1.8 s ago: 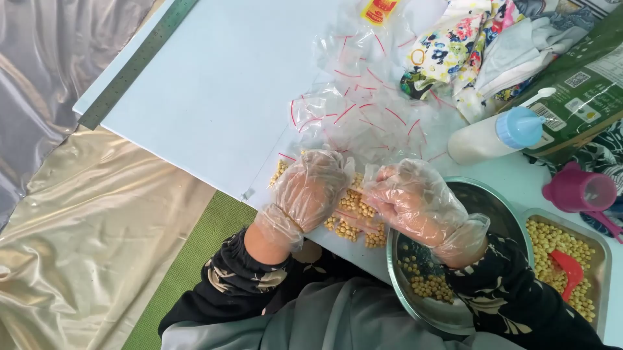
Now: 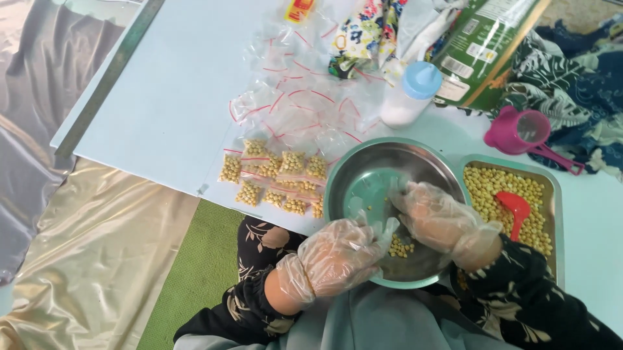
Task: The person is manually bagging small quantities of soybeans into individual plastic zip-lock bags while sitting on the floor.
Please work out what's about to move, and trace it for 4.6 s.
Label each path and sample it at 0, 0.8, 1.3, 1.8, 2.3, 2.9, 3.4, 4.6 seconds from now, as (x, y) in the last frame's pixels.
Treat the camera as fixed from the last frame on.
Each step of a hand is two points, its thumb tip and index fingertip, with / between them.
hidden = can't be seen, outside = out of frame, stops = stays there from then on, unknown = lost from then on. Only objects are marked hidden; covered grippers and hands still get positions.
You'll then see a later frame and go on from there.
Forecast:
small clear zip-lock bag: hidden hidden (298, 111) (303, 111) (331, 164) (394, 225) (410, 225) (406, 239)
left hand: (381, 261)/(395, 226) (292, 181)/(298, 158) (288, 171)/(286, 148) (292, 174)/(281, 140) (311, 182)/(302, 149) (380, 224)/(380, 222) (392, 228)/(398, 189) (411, 249)/(426, 210)
right hand: (404, 219)/(391, 198) (355, 156)/(347, 142) (302, 132)/(303, 131) (307, 122)/(315, 126) (355, 165)/(357, 165) (407, 242)/(408, 219) (438, 229)/(432, 226) (430, 225)/(418, 208)

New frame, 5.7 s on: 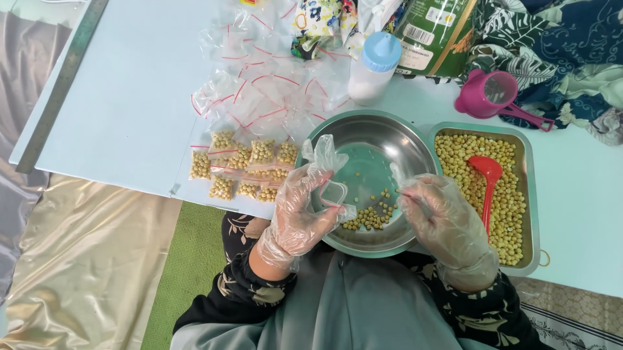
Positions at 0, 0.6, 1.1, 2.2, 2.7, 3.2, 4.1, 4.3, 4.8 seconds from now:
small clear zip-lock bag: (333, 194) (335, 210) (350, 233) (323, 193) (321, 183) (320, 181) (371, 201) (373, 197) (376, 202)
round stainless steel bowl: (369, 183) (375, 181) (384, 177) (371, 185) stops
left hand: (345, 205)/(329, 171) (347, 225)/(332, 188) (359, 249)/(348, 212) (336, 208)/(311, 171) (339, 197)/(319, 161) (338, 184)/(315, 160) (374, 217)/(374, 179) (374, 217)/(377, 180) (376, 216)/(378, 183)
right hand: (400, 203)/(400, 195) (368, 244)/(386, 246) (365, 266)/(385, 266) (365, 218)/(370, 211) (373, 178)/(358, 182) (353, 223)/(353, 218) (374, 223)/(388, 201) (381, 215)/(390, 201) (415, 204)/(418, 208)

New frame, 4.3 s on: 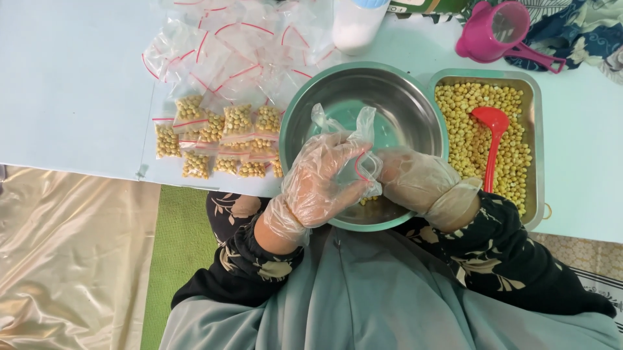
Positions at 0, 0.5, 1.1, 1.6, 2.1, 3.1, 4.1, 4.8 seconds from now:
small clear zip-lock bag: (367, 166) (371, 171) (371, 177) (370, 163) (364, 163) (363, 164) (362, 166) (337, 167)
left hand: (369, 188)/(370, 146) (370, 186)/(372, 150) (372, 188)/(374, 155) (368, 179)/(372, 145) (363, 182)/(371, 144) (367, 179)/(366, 139) (367, 184)/(362, 146) (346, 182)/(337, 144)
right hand: (375, 182)/(384, 166) (413, 169)/(418, 173) (396, 182)/(386, 168) (398, 160)/(390, 140) (382, 152)/(387, 152) (370, 177)/(379, 178) (379, 171)/(385, 167) (361, 201)/(368, 186)

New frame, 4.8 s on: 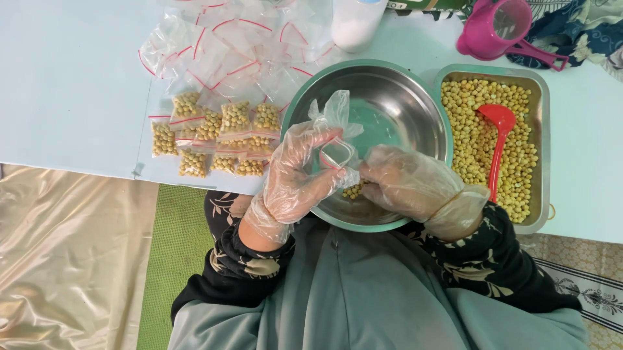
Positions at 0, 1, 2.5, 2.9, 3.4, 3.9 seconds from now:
small clear zip-lock bag: (336, 154) (348, 164) (355, 168) (362, 157) (366, 163) (370, 172)
left hand: (345, 169)/(335, 129) (356, 181)/(350, 137) (368, 178)/(376, 145) (361, 171)/(361, 137) (362, 177)/(369, 145) (358, 176)/(371, 148)
right hand: (361, 192)/(368, 177) (369, 201)/(365, 172) (372, 159)/(385, 176) (401, 151)/(386, 138) (399, 147)/(392, 139) (403, 156)/(372, 146)

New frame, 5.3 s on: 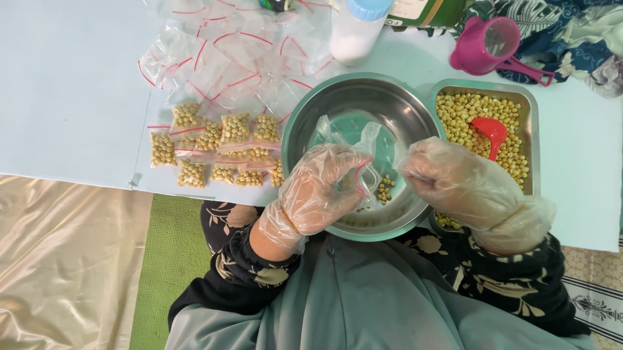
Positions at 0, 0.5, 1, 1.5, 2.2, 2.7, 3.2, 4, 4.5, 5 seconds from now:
small clear zip-lock bag: (366, 179) (362, 181) (368, 177) (363, 175) (364, 178) (369, 185) (366, 189) (350, 182) stops
left hand: (360, 187)/(369, 159) (365, 189)/(374, 160) (362, 186)/(373, 159) (368, 182)/(371, 157) (367, 189)/(371, 161) (365, 194)/(369, 167) (373, 196)/(381, 171) (349, 191)/(352, 162) (355, 190)/(354, 161) (355, 180)/(350, 156)
right hand: (411, 174)/(405, 171) (386, 179)/(376, 166) (403, 182)/(391, 173) (353, 210)/(361, 181) (371, 204)/(370, 188) (421, 207)/(403, 181) (414, 196)/(393, 194) (392, 166)/(374, 157) (354, 197)/(350, 184) (391, 144)/(375, 145)

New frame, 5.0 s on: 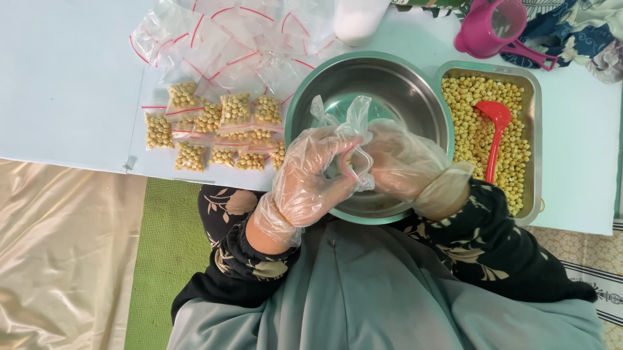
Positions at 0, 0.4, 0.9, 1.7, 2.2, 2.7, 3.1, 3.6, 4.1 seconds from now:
small clear zip-lock bag: (356, 163) (360, 170) (371, 177) (372, 174) (374, 175) (367, 177) (372, 171) stops
left hand: (363, 162)/(360, 137) (365, 175)/(365, 147) (377, 178)/(377, 152) (370, 184)/(378, 156) (370, 178)/(376, 164) (371, 180)/(371, 171) (365, 176)/(379, 153) (370, 178)/(378, 152) (372, 176)/(384, 151)
right hand: (397, 129)/(381, 130) (357, 178)/(360, 153) (383, 190)/(383, 155) (400, 166)/(401, 160) (374, 141)/(370, 128) (409, 177)/(389, 153) (405, 153)/(389, 138) (391, 177)/(390, 169) (395, 189)/(392, 165)

